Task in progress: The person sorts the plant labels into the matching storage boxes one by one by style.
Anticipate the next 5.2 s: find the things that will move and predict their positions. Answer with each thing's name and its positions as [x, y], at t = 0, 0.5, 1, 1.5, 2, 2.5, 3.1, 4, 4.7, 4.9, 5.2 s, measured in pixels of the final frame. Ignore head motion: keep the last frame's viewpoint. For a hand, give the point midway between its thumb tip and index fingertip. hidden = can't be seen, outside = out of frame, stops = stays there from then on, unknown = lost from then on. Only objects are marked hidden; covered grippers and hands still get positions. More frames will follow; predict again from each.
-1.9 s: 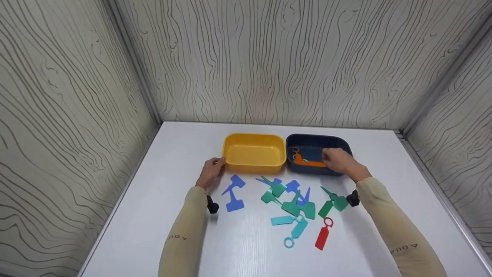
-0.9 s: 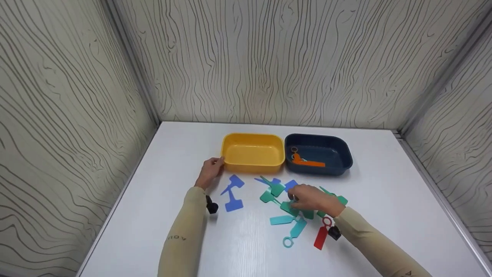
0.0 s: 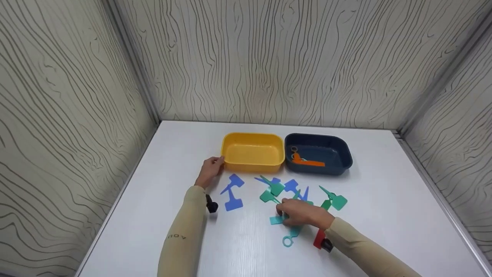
turquoise ring-top plant label: [279, 220] [280, 220] [278, 212] [291, 188] [302, 165] [305, 154] [311, 147] [310, 161] stops
right hand: [286, 227] [286, 228] [283, 219] [295, 194] [309, 172] [314, 161] [319, 154] [322, 156] [313, 180] [309, 192] [306, 204]

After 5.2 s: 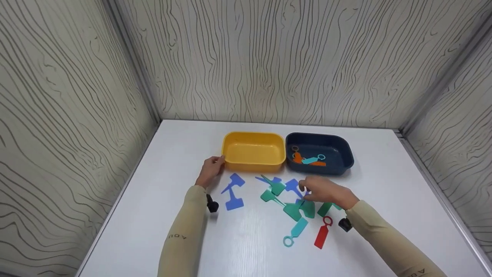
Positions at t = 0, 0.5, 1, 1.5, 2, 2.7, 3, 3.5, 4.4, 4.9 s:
turquoise ring-top plant label: [297, 231] [297, 231] [297, 231] [295, 232] [291, 226] [299, 196] [303, 187] [317, 166] [330, 154] [335, 150]
right hand: [307, 203] [302, 226] [300, 235] [300, 239] [299, 232] [306, 202] [310, 194] [324, 174] [337, 160] [342, 157]

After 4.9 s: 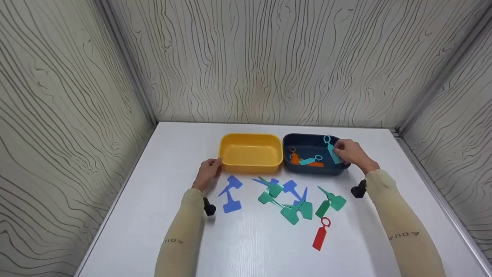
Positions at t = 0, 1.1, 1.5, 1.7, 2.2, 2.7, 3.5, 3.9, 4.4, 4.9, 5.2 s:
turquoise ring-top plant label: [332, 151] [321, 160] stops
dark green ring-top plant label: [324, 208] [324, 208] [324, 208] [324, 208] [324, 208] [323, 209] [323, 208] [323, 209] [324, 206] [323, 195] [323, 189]
green T-shaped plant label: [334, 200] [334, 200] [334, 200] [334, 200] [338, 206] [341, 212] [344, 216] [345, 217] [341, 220] [339, 229] [339, 229]
right hand: [339, 157] [330, 179] [328, 190] [327, 198] [327, 214] [327, 217] [327, 215] [328, 215] [326, 211] [325, 200] [326, 193]

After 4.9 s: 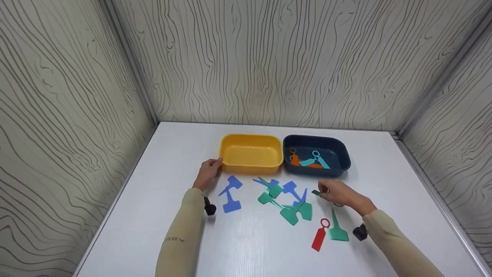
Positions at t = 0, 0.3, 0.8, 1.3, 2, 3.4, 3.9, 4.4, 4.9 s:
dark green ring-top plant label: [322, 195] [323, 190] [328, 171] [325, 155] [326, 155] [316, 160] stops
right hand: [325, 201] [326, 195] [330, 174] [330, 158] [333, 154] [321, 193] [318, 211] [322, 231] [322, 242]

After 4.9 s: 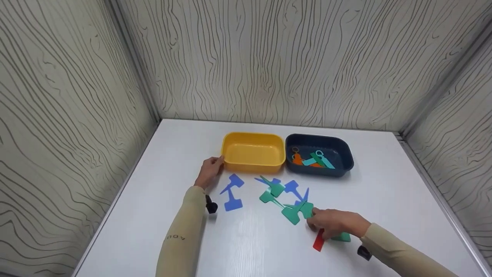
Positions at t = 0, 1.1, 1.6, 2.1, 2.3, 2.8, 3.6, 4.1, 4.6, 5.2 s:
red ring-top plant label: [320, 239] [320, 238] [319, 237] [317, 236] [316, 225] [317, 191] [316, 154] [309, 145] [306, 156] [306, 156]
right hand: [324, 242] [327, 244] [327, 243] [326, 242] [323, 233] [323, 199] [325, 161] [318, 151] [322, 154] [329, 159]

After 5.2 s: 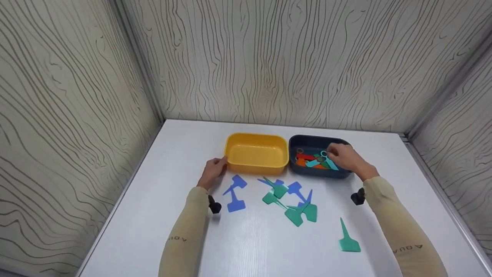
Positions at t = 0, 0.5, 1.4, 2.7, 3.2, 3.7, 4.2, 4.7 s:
blue T-shaped plant label: [236, 202] [236, 202] [236, 202] [241, 204] [242, 203] [241, 202] [241, 198] [240, 182]
left hand: [232, 167] [233, 169] [238, 186] [247, 210] [248, 208] [247, 204] [246, 200] [246, 178]
right hand: [333, 160] [339, 166] [360, 172] stops

